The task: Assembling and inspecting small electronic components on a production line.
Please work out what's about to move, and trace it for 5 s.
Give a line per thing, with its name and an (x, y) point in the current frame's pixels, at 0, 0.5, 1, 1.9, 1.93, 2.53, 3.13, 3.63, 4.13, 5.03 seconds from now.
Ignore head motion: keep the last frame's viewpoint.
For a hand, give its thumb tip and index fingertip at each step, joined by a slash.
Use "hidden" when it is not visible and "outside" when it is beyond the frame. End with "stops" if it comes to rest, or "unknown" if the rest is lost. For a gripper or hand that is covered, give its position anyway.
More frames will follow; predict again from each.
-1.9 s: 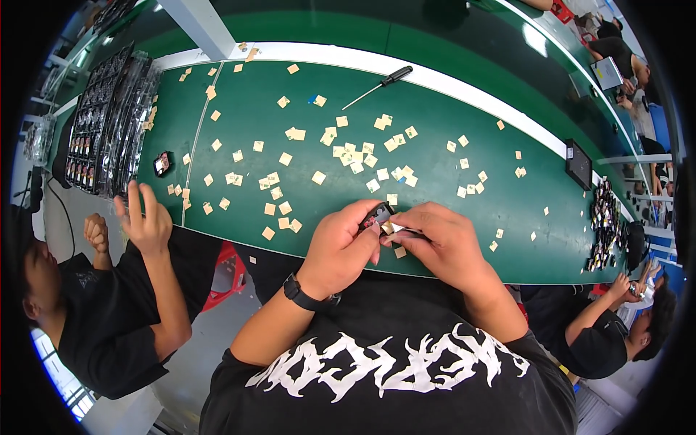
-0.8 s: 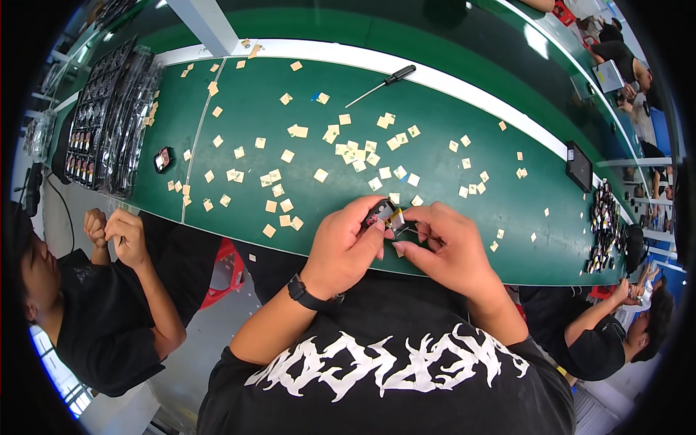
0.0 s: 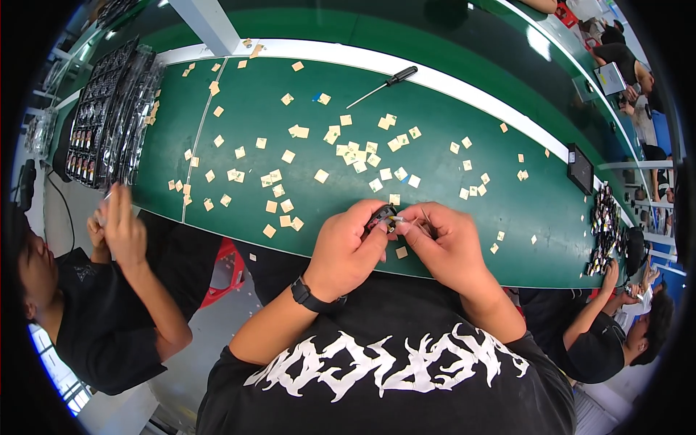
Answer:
small black electronic module with battery: (382, 216) (380, 216) (377, 223) (370, 214) (370, 214) (376, 220) (380, 221) (372, 217) (323, 208) (375, 228)
small black electronic module with battery: hidden hidden hidden hidden hidden hidden hidden hidden (396, 166) (385, 177)
metal tweezers: (422, 226) (424, 215) (418, 199) hidden hidden hidden hidden (550, 250) (389, 193) (427, 239)
left hand: (382, 226)/(392, 214) (380, 230)/(393, 211) (376, 233)/(391, 217) (368, 221)/(379, 205) (369, 222)/(379, 204) (370, 233)/(384, 204) (368, 243)/(387, 204) (368, 229)/(382, 199) (318, 217)/(333, 186) (358, 228)/(382, 203)
right hand: (402, 227)/(398, 219) (393, 222)/(388, 223) (386, 223)/(400, 213) (584, 250)/(591, 252) (585, 253)/(592, 253) (595, 248)/(599, 249) (593, 262)/(597, 266) (555, 243)/(560, 234) (395, 188)/(391, 178) (419, 239)/(431, 230)

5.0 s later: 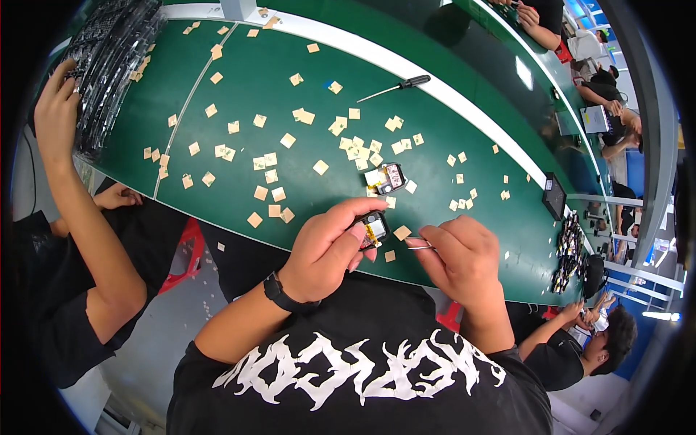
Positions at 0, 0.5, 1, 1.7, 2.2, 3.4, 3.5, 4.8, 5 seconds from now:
small black electronic module with battery: (372, 228) (378, 233) (382, 237) (382, 241) (386, 241) (388, 236) (389, 236) (223, 141) (179, 128)
metal tweezers: (421, 245) (415, 252) (392, 254) (387, 266) (384, 269) (393, 259) (393, 259) (402, 203) (396, 199)
left hand: (355, 227)/(381, 205) (355, 226)/(385, 214) (363, 226)/(389, 219) (370, 233)/(389, 226) (372, 235)/(389, 227) (358, 253)/(394, 219) (358, 253)/(394, 219) (222, 155)/(221, 141) (180, 132)/(174, 127)
right hand: (412, 244)/(426, 237) (407, 261)/(425, 253) (417, 251)/(414, 244) (408, 256)/(408, 255) (410, 259)/(406, 256) (417, 259)/(415, 249) (417, 259)/(415, 249) (394, 208)/(404, 164) (383, 203)/(392, 163)

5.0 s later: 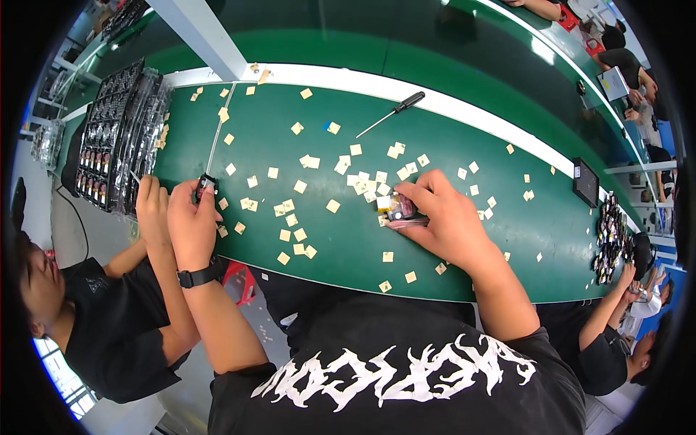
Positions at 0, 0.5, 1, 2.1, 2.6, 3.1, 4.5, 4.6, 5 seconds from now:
small black electronic module with battery: (206, 188) (114, 237) (114, 237) (114, 237) (114, 237) (114, 237) hidden hidden hidden
small black electronic module with battery: (399, 208) (375, 233) (381, 239) (374, 238) (375, 238) (380, 241) (368, 242) (368, 245) (373, 256)
metal tweezers: (410, 222) (398, 242) (407, 243) (401, 251) (418, 244) (411, 248) (415, 272) (404, 269) (400, 265)
left hand: (209, 189)/(204, 184) (365, 240)/(376, 208) (381, 250)/(378, 240) (375, 248)/(390, 239) (372, 242)/(384, 246) (377, 252)/(389, 239) (363, 256)/(378, 216) (363, 258)/(378, 214) (362, 262)/(386, 227)
right hand: (399, 226)/(401, 188) (378, 260)/(394, 219) (419, 251)/(417, 240) (397, 260)/(390, 236) (403, 251)/(396, 234) (395, 251)/(393, 241) (406, 282)/(430, 269) (410, 279)/(423, 264) (426, 268)/(421, 258)

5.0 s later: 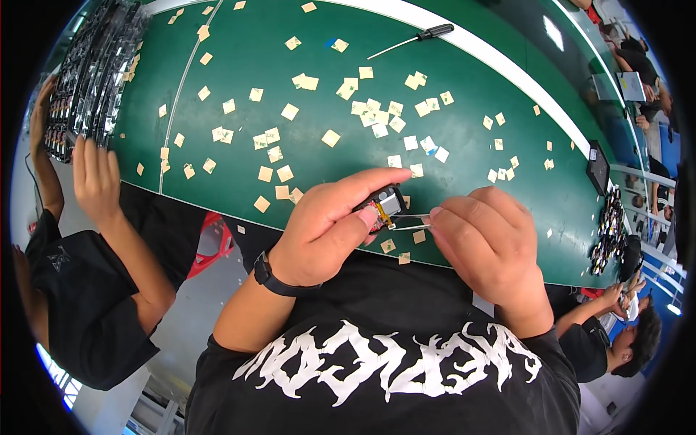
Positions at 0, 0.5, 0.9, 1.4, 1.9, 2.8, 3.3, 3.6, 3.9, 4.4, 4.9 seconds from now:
small black electronic module with battery: (384, 208) (385, 209) (385, 217) (390, 220) (400, 224) (401, 206) (457, 245) (470, 235) (397, 200) (159, 121) (143, 99)
metal tweezers: (413, 222) (407, 231) (403, 242) (402, 244) (405, 251) (549, 221) (510, 225) hidden hidden hidden hidden
left hand: (367, 215)/(399, 172) (369, 219)/(404, 188) (359, 237)/(405, 197) (362, 240)/(407, 198) (362, 239)/(413, 199) (378, 205)/(386, 204) (415, 228)/(427, 225) (417, 211)/(418, 207) (357, 174)/(359, 160) (183, 115)/(185, 109) (173, 98)/(148, 92)
right hand: (444, 230)/(443, 216) (443, 235)/(437, 220) (440, 240)/(437, 232) (439, 249)/(437, 237) (445, 264)/(440, 250) (547, 227)/(549, 228) (512, 232)/(514, 231) (579, 235)/(585, 239) (586, 244)/(593, 254) (591, 243)/(591, 248) (576, 236)/(588, 230)

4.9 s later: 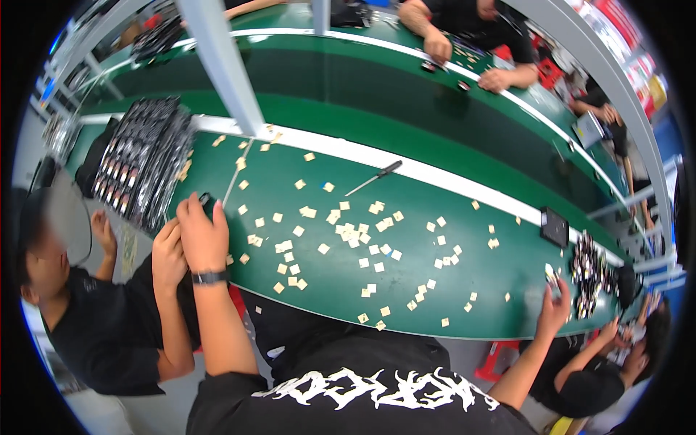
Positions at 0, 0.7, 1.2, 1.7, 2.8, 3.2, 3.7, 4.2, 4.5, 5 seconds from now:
small black electronic module with battery: (206, 202) (125, 241) (125, 241) (125, 241) (125, 241) (125, 241) hidden hidden hidden hidden
small black electronic module with battery: (552, 279) (358, 270) (361, 269) (360, 271) (369, 280) stops
metal tweezers: hidden (399, 278) (384, 276) (382, 278) (390, 277) (395, 300) (401, 284) (397, 292) stops
left hand: (219, 205)/(199, 195) (367, 278)/(364, 255) (368, 277)/(369, 269) (368, 280)/(372, 274) (368, 286)/(380, 276) (367, 289)/(380, 280) (369, 289)/(382, 278) (369, 289)/(379, 283) (369, 292)/(383, 281) (367, 293)/(382, 276)
right hand: (548, 291)/(558, 281) (400, 286)/(401, 274) (386, 282)/(393, 278) (383, 282)/(390, 280) (375, 281)/(378, 275) (381, 301)/(382, 283) (385, 288)/(389, 285) (382, 294)/(383, 290) (381, 293)/(382, 284) (377, 289)/(378, 285)

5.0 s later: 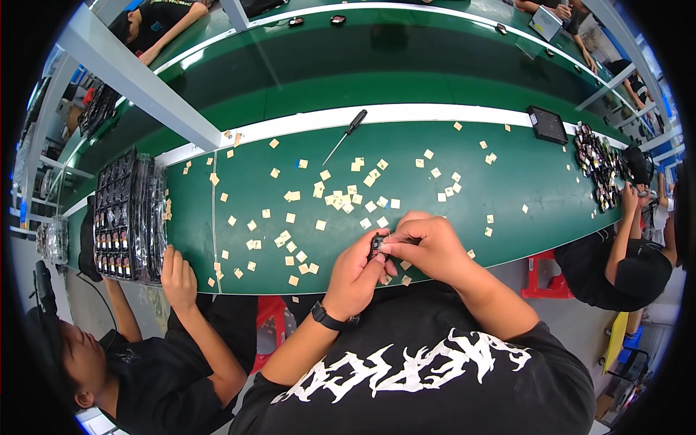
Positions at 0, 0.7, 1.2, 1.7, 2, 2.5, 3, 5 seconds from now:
small black electronic module with battery: (376, 246) (379, 243) (372, 241) (379, 256) (388, 273) (405, 290) (394, 301) (207, 247)
metal tweezers: (406, 240) (416, 238) (398, 264) (448, 242) (458, 292) (415, 332) (402, 341) hidden
left hand: (380, 255)/(389, 233) (379, 252)/(381, 215) (378, 251)/(379, 218) (386, 263)/(389, 229) (383, 291)/(405, 234) (392, 308)/(421, 252) (384, 316)/(413, 269) (257, 253)/(248, 240)
right hand: (387, 247)/(387, 243) (405, 246)/(403, 230) (396, 265)/(378, 239) (446, 249)/(444, 238) (438, 286)/(455, 283) (427, 303)/(423, 298) (414, 314)/(419, 310) (575, 156)/(582, 155)

